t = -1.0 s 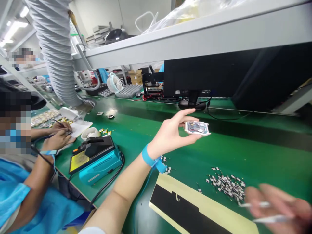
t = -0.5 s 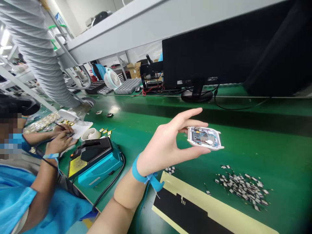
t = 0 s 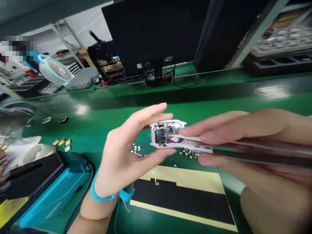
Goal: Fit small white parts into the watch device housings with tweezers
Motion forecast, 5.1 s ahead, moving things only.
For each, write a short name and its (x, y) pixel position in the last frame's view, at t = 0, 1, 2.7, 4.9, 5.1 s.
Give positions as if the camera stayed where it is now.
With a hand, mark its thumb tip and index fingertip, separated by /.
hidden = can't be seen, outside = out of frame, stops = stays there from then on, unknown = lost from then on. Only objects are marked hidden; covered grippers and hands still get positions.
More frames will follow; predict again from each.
white watch housing with circuit board: (168, 135) (177, 156) (178, 178) (179, 175) (152, 138)
left hand: (172, 149)/(169, 105) (182, 189)/(161, 198) unknown

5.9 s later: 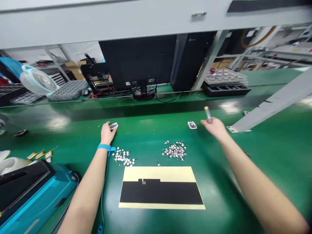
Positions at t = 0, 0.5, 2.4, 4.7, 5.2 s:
metal tweezers with white tips: (208, 115) (189, 118) (223, 156) hidden (179, 178)
white watch housing with circuit board: (114, 126) (107, 125) stops
white watch housing with circuit board: (192, 125) (182, 126) (157, 156) (157, 160) (159, 168)
left hand: (116, 128)/(112, 124) (104, 126)/(102, 123) (152, 167)/(156, 141) (153, 176)/(157, 174) (158, 188)/(149, 186)
right hand: (201, 118)/(201, 122) (185, 124)/(186, 123) (277, 142)/(219, 165) unknown

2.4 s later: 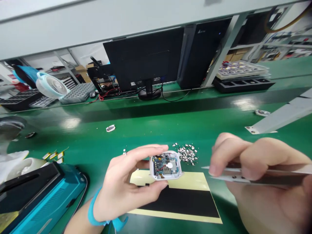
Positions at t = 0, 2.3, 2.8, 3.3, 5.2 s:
metal tweezers with white tips: (258, 177) hidden (197, 205) (205, 195) hidden
white watch housing with circuit board: (165, 166) (165, 171) (168, 179) (169, 178) (169, 186)
left hand: (161, 180)/(164, 151) (162, 191)/(167, 191) (169, 208)/(157, 207) (171, 204)/(167, 204) (179, 218)/(165, 190)

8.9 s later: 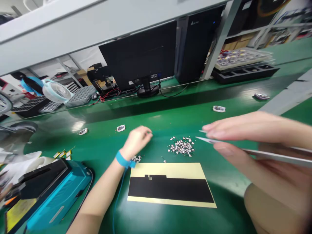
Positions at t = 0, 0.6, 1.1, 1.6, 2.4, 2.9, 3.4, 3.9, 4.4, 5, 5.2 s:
metal tweezers with white tips: (256, 151) (166, 169) (175, 167) (166, 185) (167, 185) (165, 178) (174, 150) (173, 149) (175, 147) (175, 146) (181, 153)
small white part: hidden hidden hidden (132, 147) (165, 152) (164, 151) (168, 157) (167, 156) (168, 156) hidden hidden
left hand: (149, 137)/(149, 135) (124, 144)/(127, 143) (125, 148)/(127, 148) (133, 147)/(136, 147) (164, 153)/(167, 152) (164, 153)/(165, 148) (168, 159)/(166, 148) (167, 158)/(167, 152) (168, 159)/(167, 155) (161, 157)/(163, 155) (125, 150)/(131, 147)
right hand: (212, 141)/(209, 144) (174, 162)/(165, 163) (176, 161)/(173, 162) (165, 183)/(160, 175) (169, 178)/(166, 177) (168, 177)/(167, 177) (169, 157)/(171, 160) (168, 157)/(169, 160) (168, 157)/(172, 159) (169, 153)/(177, 157) (172, 154)/(185, 162)

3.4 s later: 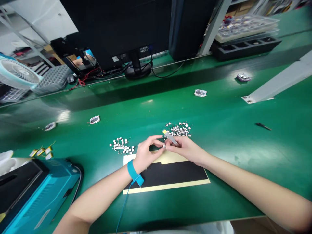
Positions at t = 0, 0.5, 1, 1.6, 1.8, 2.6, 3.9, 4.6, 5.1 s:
metal tweezers with white tips: (171, 138) (170, 138) (173, 135) (172, 134) (180, 142) (161, 168) (177, 135) (173, 141) (176, 135)
small white part: hidden hidden hidden hidden hidden (116, 146) (164, 146) (163, 149) (163, 149)
left hand: (165, 148)/(163, 136) (163, 147)/(163, 141) (165, 148)/(163, 144) (157, 147)/(159, 145) (115, 143)/(121, 139) (120, 145)/(117, 137) (164, 148)/(161, 140) (164, 150)/(163, 144) (164, 152)/(163, 145)
right hand: (166, 146)/(168, 149) (165, 147)/(166, 149) (165, 146)/(169, 148) (166, 142)/(175, 145) (170, 144)/(184, 150) (163, 166)/(162, 161) (166, 146)/(168, 148) (163, 150)/(165, 151) (164, 148)/(177, 150)

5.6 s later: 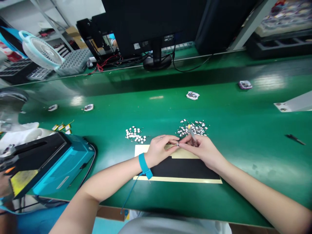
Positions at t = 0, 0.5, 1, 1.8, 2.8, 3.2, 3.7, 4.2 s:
metal tweezers with white tips: (193, 135) (190, 138) (192, 134) (182, 158) (169, 165) (169, 165) (168, 165) (177, 153)
left hand: (179, 147)/(179, 140) (179, 146)/(178, 141) (179, 146)/(178, 142) (133, 127)/(139, 123) (170, 137)/(178, 135) (178, 145)/(179, 144) (175, 140)/(181, 141) (175, 138)/(179, 132)
right hand: (178, 144)/(180, 145) (180, 145)/(180, 147) (180, 142)/(180, 142) (182, 150)/(179, 153) (182, 163)/(174, 157) (178, 161)/(174, 157) (180, 161)/(174, 159) (177, 154)/(179, 155)

